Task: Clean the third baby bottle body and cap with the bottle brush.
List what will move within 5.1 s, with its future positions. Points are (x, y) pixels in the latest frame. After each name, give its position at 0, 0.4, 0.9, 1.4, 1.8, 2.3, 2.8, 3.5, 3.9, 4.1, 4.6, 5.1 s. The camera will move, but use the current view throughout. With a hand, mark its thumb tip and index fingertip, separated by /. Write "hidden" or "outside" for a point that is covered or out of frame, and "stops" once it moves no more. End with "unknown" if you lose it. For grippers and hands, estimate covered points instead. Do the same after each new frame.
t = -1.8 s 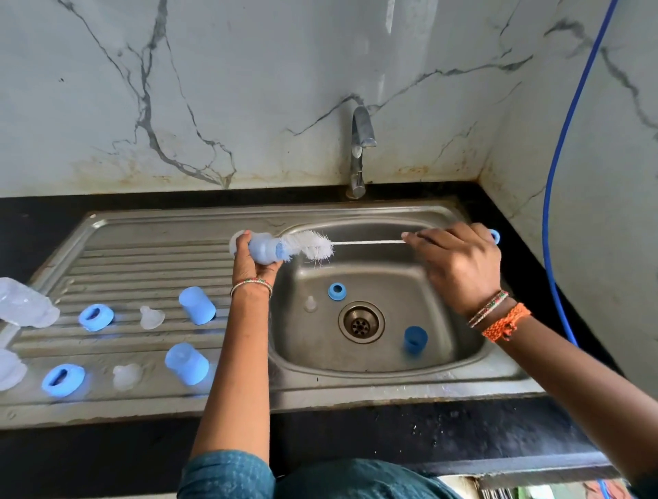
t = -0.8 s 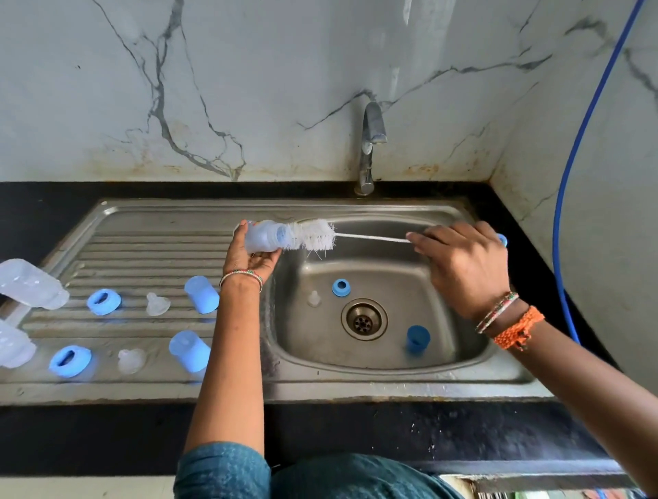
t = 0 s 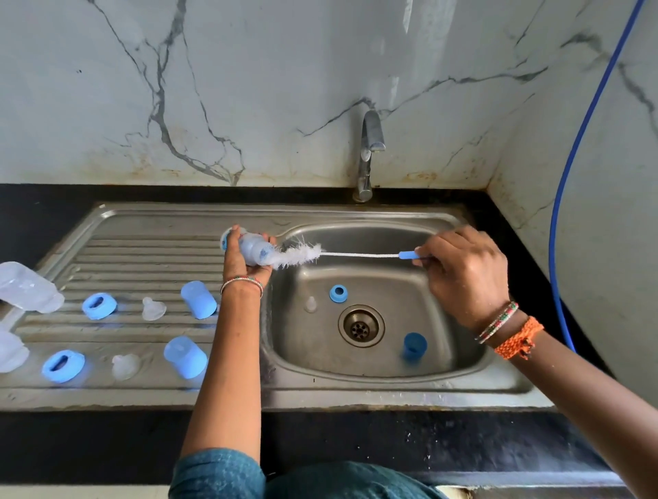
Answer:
blue and white bottle brush: (339, 254) (336, 258) (337, 263) (334, 268) (340, 267) (433, 253) (387, 238) (368, 219) (362, 221) (366, 222) (375, 249) (377, 239)
small clear baby bottle: (250, 247) (243, 244) (242, 245) (240, 242) (252, 245) (238, 243) (273, 287) (311, 334) stops
small blue bottle collar ring: (338, 293) (338, 293) (338, 293) (338, 293) (338, 293) (338, 293) (338, 293) (338, 293) (344, 289) (332, 243) (281, 233) (264, 221)
left hand: (242, 222)/(251, 234) (233, 223)/(244, 230) (230, 228)/(241, 232) (226, 223)/(242, 229) (239, 225)/(257, 230) (232, 221)/(236, 232) (310, 346)/(314, 323) (338, 294)/(348, 286) (341, 292)/(343, 283) (331, 244)/(332, 241) (270, 232)/(284, 231) (247, 210)/(271, 217)
right hand: (425, 256)/(425, 256) (412, 265)/(420, 268) (406, 269)/(419, 273) (408, 270)/(421, 294) (414, 284)/(423, 299) (501, 308)/(517, 328) (434, 269)/(435, 291) (413, 241)/(414, 260) (403, 245)/(407, 263) (417, 250)/(417, 264) (447, 268)/(443, 255) (451, 256)/(446, 242)

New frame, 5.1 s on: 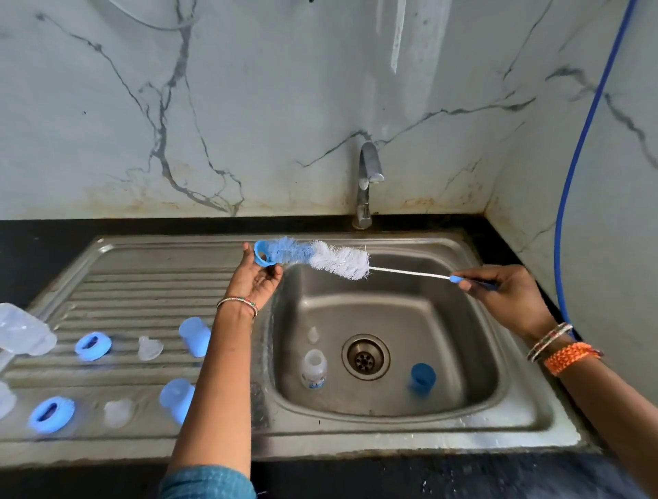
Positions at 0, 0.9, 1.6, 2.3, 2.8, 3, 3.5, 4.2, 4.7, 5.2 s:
blue and white bottle brush: (380, 270) (370, 284) (366, 273) (361, 280) (361, 295) (360, 275) (367, 287) (362, 274) (363, 277) (359, 295)
small blue bottle collar ring: (265, 253) (283, 259) (276, 261) (269, 262) (271, 263) (269, 263) (279, 260) (273, 268) (272, 268) (272, 260)
left hand: (248, 242)/(271, 249) (275, 253)/(283, 258) (270, 257)/(277, 261) (261, 250)/(273, 253) (261, 250)/(274, 253) (259, 250)/(274, 253) (269, 244)/(281, 250) (264, 250)/(281, 259) (258, 252)/(279, 258) (257, 245)/(282, 250)
right hand: (457, 285)/(451, 271) (442, 296)/(443, 320) (440, 279)/(439, 278) (430, 292)/(431, 311) (427, 310)/(428, 330) (435, 285)/(428, 282) (432, 298)/(432, 320) (436, 276)/(432, 272) (426, 286)/(429, 294) (426, 306)/(428, 331)

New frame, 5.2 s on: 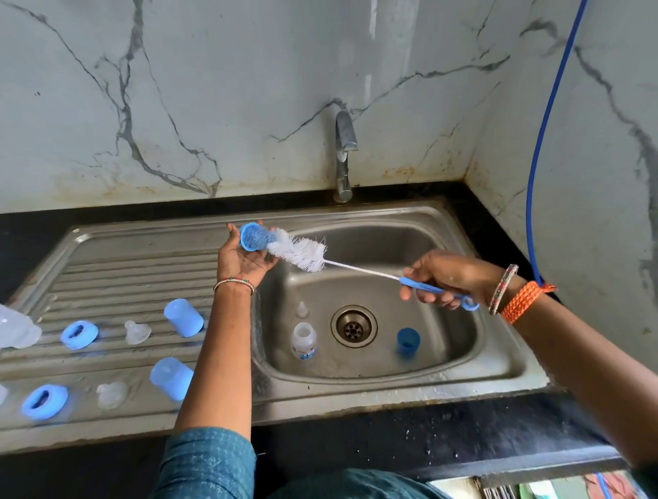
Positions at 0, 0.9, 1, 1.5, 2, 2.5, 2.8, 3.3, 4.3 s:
blue and white bottle brush: (339, 264) (343, 255) (341, 254) (335, 257) (334, 252) (331, 260) (331, 233) (338, 247) (352, 220)
small blue bottle collar ring: (252, 237) (253, 233) (250, 234) (244, 233) (246, 233) (246, 231) (249, 235) (245, 233) (319, 275)
left hand: (236, 223)/(262, 227) (238, 220)/(257, 222) (236, 220)/(257, 223) (230, 222)/(255, 222) (232, 221)/(254, 219) (230, 219)/(254, 216) (233, 222)/(257, 224) (232, 220)/(245, 216) (329, 284)/(323, 275)
right hand: (404, 271)/(406, 294) (407, 264)/(416, 295) (395, 274)/(410, 280) (398, 270)/(410, 270) (400, 260)/(416, 282) (399, 261)/(399, 284) (414, 243)/(401, 235) (416, 266)/(407, 265) (406, 237)/(408, 240)

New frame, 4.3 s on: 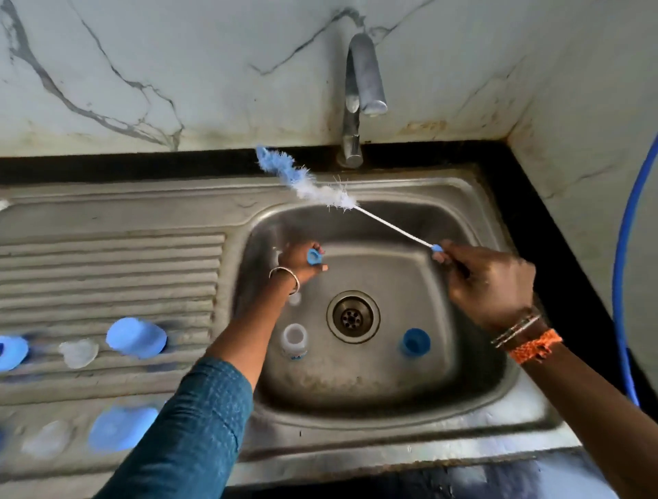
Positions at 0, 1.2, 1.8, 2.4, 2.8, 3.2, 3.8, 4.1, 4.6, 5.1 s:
blue and white bottle brush: (365, 212) (371, 225) (407, 255) (382, 262) (358, 309) (357, 278) (358, 273) (353, 297) (366, 281) (363, 302)
small blue bottle collar ring: (315, 256) (310, 270) stops
small clear bottle nipple: (294, 298) hidden (246, 192) (237, 197) (230, 201) hidden hidden hidden hidden hidden
left hand: (326, 271)/(320, 258) (309, 271)/(305, 272) (229, 178)/(255, 182) (241, 197)/(260, 204) (243, 195)/(263, 198) (229, 200)/(244, 203) (232, 196)/(242, 210) (225, 201)/(235, 205) (232, 202)/(240, 212) (246, 217)/(252, 218)
right hand: (441, 248)/(440, 246) (442, 265)/(439, 255) (501, 303)/(493, 289) (534, 305)/(505, 287) (452, 367)/(460, 380) (449, 327)/(452, 316) (452, 325)/(452, 321) (434, 326)/(431, 357) (455, 309)/(454, 338) (458, 322)/(454, 346)

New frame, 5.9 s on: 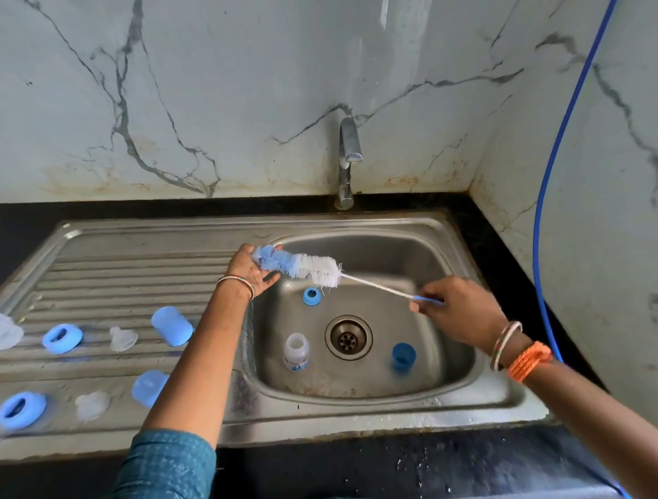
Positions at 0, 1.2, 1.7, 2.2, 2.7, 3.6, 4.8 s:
blue and white bottle brush: (353, 278) (380, 242) (365, 252) (367, 242) (355, 249) (359, 275) (348, 264)
small clear bottle nipple: hidden (294, 285) (295, 305) (296, 322) stops
small dark blue bottle cap: (403, 356) (403, 356) (403, 356) (403, 356) (396, 344) (247, 237) (256, 238)
left hand: (259, 248)/(273, 248) (299, 287)/(299, 279) (296, 326)/(300, 319) (417, 317)/(390, 334) (408, 338)/(393, 343) (237, 228)/(259, 230) (252, 228)/(257, 227)
right hand: (412, 298)/(419, 306) (422, 278)/(423, 304) (406, 279)/(406, 299) (406, 267)/(403, 283) (395, 273)/(392, 288) (428, 291)/(422, 293) (420, 280)/(420, 282)

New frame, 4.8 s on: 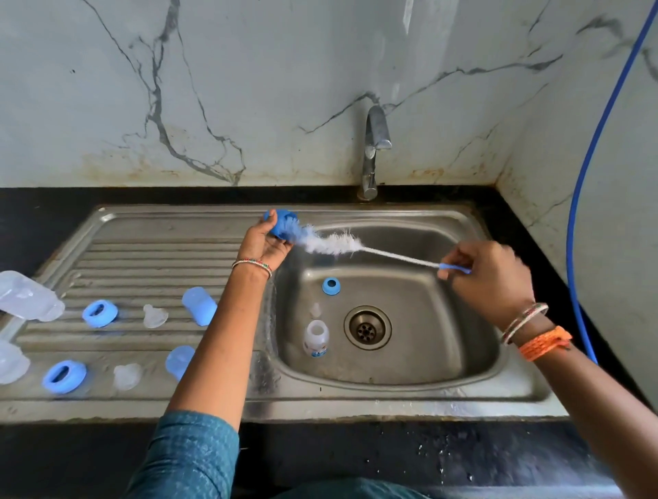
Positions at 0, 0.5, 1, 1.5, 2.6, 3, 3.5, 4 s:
blue and white bottle brush: (374, 251) (367, 255) (372, 254) (370, 263) (357, 268) (355, 260) (355, 257) (347, 253)
small dark blue bottle cap: (283, 224) (274, 235) (281, 232) (281, 234) (268, 224) (261, 237) (261, 235) (256, 244)
left hand: (278, 214)/(283, 214) (276, 218)/(279, 223) (270, 214)/(290, 227) (272, 224)/(292, 232) (254, 208)/(276, 219) (259, 217)/(262, 224) (256, 214)/(260, 223) (253, 218)/(264, 231)
right hand: (446, 269)/(448, 271) (442, 264)/(435, 267) (449, 264)/(442, 259) (435, 281)/(434, 285) (422, 289)/(421, 313) (432, 285)/(431, 280) (430, 281)/(430, 278) (447, 273)/(415, 251)

